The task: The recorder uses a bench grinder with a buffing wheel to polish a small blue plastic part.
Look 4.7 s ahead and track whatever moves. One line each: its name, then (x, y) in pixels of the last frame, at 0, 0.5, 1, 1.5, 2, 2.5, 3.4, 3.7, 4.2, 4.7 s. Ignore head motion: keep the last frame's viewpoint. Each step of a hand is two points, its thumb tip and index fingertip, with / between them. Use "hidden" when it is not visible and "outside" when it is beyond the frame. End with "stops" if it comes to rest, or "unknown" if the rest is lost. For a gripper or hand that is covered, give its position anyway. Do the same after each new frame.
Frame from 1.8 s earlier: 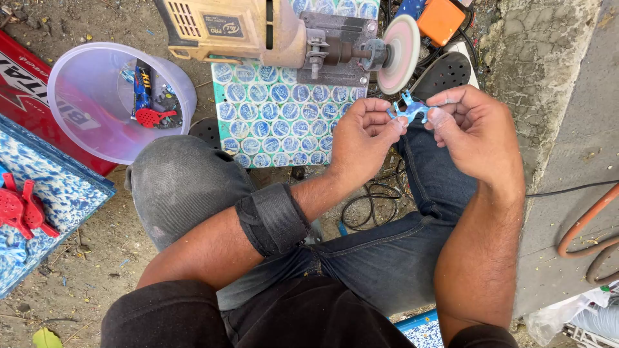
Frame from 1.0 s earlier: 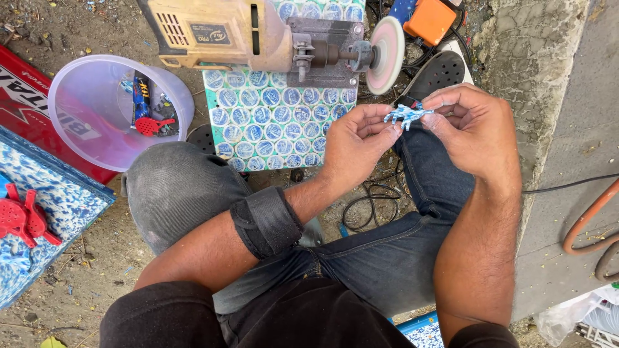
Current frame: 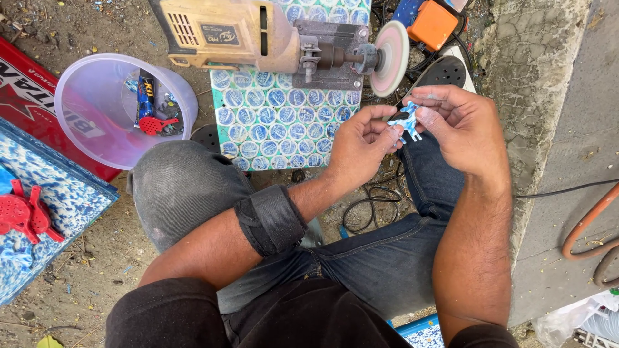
small blue and white plastic part: (407, 121) (401, 107) (392, 105) (395, 102) (388, 106) (388, 104) (387, 98) (396, 93) (405, 90) (387, 99)
left hand: (398, 130)/(396, 114) (387, 115)/(390, 109) (379, 109)/(383, 104) (384, 106)/(387, 103) (378, 112)/(381, 112) (376, 106)/(380, 106) (376, 104)/(375, 92) (379, 102)/(372, 93) (384, 107)/(376, 99) (374, 110)/(362, 104)
right hand: (418, 111)/(414, 92) (405, 130)/(409, 88) (397, 120)/(398, 87) (401, 115)/(405, 88) (397, 116)/(395, 103) (394, 110)/(393, 102) (401, 93)/(401, 93) (406, 87)/(408, 84) (416, 88)/(418, 84) (399, 95)/(401, 95)

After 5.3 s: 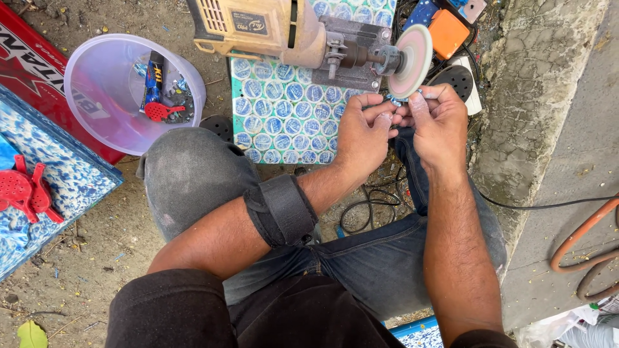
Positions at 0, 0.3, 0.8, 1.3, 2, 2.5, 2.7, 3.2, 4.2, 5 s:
left hand: (387, 114)/(381, 100) (389, 115)/(382, 101) (392, 114)/(384, 99) (391, 117)/(383, 103) (392, 114)/(386, 100) (387, 118)/(379, 104) (385, 119)/(375, 105) (401, 115)/(390, 102) (395, 109)/(387, 102) (397, 119)/(390, 117)

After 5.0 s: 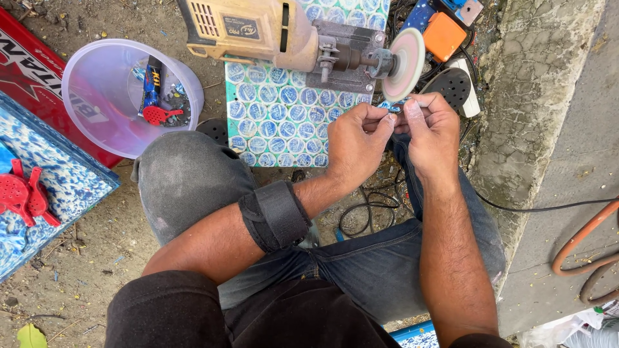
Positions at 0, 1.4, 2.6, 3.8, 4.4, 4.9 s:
left hand: (393, 118)/(386, 116) (389, 120)/(381, 122) (404, 142)/(396, 139) (393, 114)/(379, 113) stops
right hand: (409, 103)/(406, 104) (400, 106)/(394, 108) (405, 121)/(405, 113) (415, 113)/(405, 101) stops

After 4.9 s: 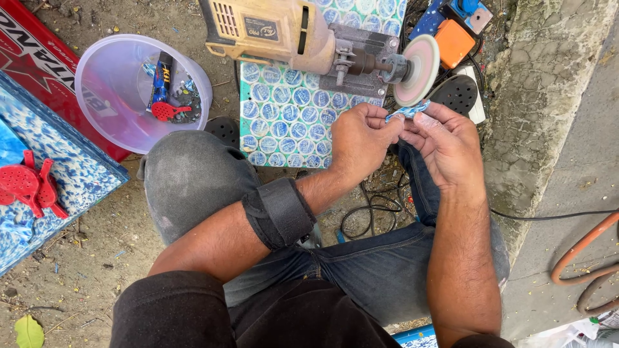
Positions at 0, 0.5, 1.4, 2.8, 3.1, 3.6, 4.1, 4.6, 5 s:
small blue and white plastic part: (408, 111) (409, 128) (407, 119) (401, 111) (402, 111) (403, 114) (406, 115) (405, 116) (412, 126)
left hand: (400, 117)/(388, 118) (402, 135)/(393, 121) (400, 127)/(390, 114) (394, 120)/(389, 116) (396, 120)/(391, 118) (398, 129)/(392, 129) (402, 131)/(395, 129) (402, 134)/(395, 130) (405, 148)/(396, 137)
right hand: (422, 117)/(414, 106) (421, 136)/(423, 113) (425, 124)/(425, 106) (420, 105)/(414, 93) (420, 104)/(412, 95) (420, 109)/(409, 107) (425, 110)/(414, 104) (424, 112)/(413, 106) (426, 127)/(425, 115)

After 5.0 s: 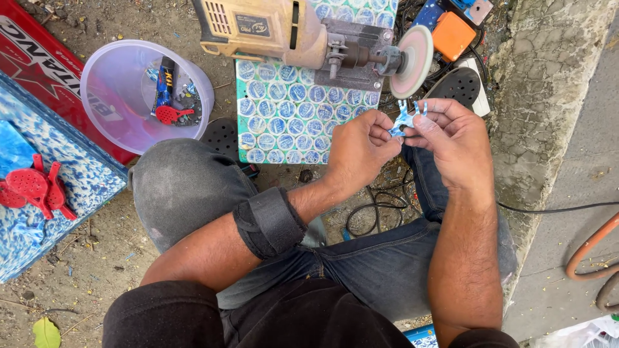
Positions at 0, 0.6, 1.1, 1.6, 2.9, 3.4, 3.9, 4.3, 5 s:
small blue and white plastic part: (405, 118) (408, 112) (396, 107) (396, 102) (410, 97) (412, 96) (423, 89) (428, 101) (430, 114)
left hand: (399, 141)/(389, 130) (401, 132)/(394, 124) (398, 116)/(388, 110) (398, 114)/(387, 105) (401, 110)/(391, 102) (398, 108)/(387, 101) (396, 108)/(383, 101) (410, 116)/(411, 117) (409, 126)/(415, 128)
right hand: (419, 118)/(417, 106) (422, 114)/(421, 92) (408, 105)/(407, 81) (408, 100)/(406, 81) (411, 104)/(420, 79) (409, 98)/(425, 78) (419, 95)/(436, 76) (426, 113)/(448, 86) (430, 126)/(447, 95)

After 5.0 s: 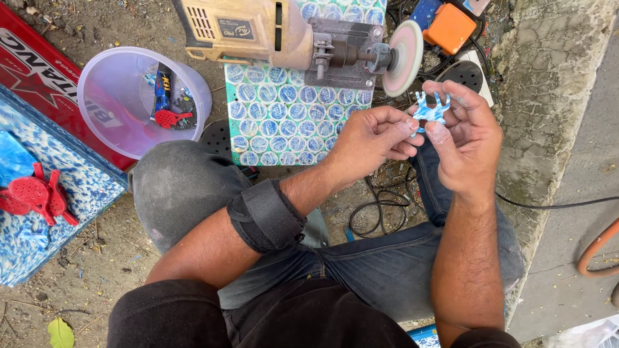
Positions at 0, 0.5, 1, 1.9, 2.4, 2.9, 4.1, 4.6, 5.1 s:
small blue and white plastic part: (430, 111) (431, 122) (417, 115) (408, 95) (405, 91) (405, 94) (403, 95) (406, 108) (408, 111)
left hand: (409, 124)/(416, 125) (408, 127)/(415, 110) (406, 131)/(396, 120) (405, 110)/(388, 108) (403, 105)/(386, 107) (403, 108)/(386, 112) (401, 109)/(381, 115) (401, 125)/(386, 119) (398, 117)/(386, 110)
right hand: (430, 124)/(447, 91) (448, 121)/(442, 103) (442, 113)/(427, 97) (417, 96)/(415, 84) (414, 91)/(410, 80) (415, 93)/(410, 81) (412, 95)/(418, 80) (424, 110)/(431, 92) (411, 117)/(420, 93)

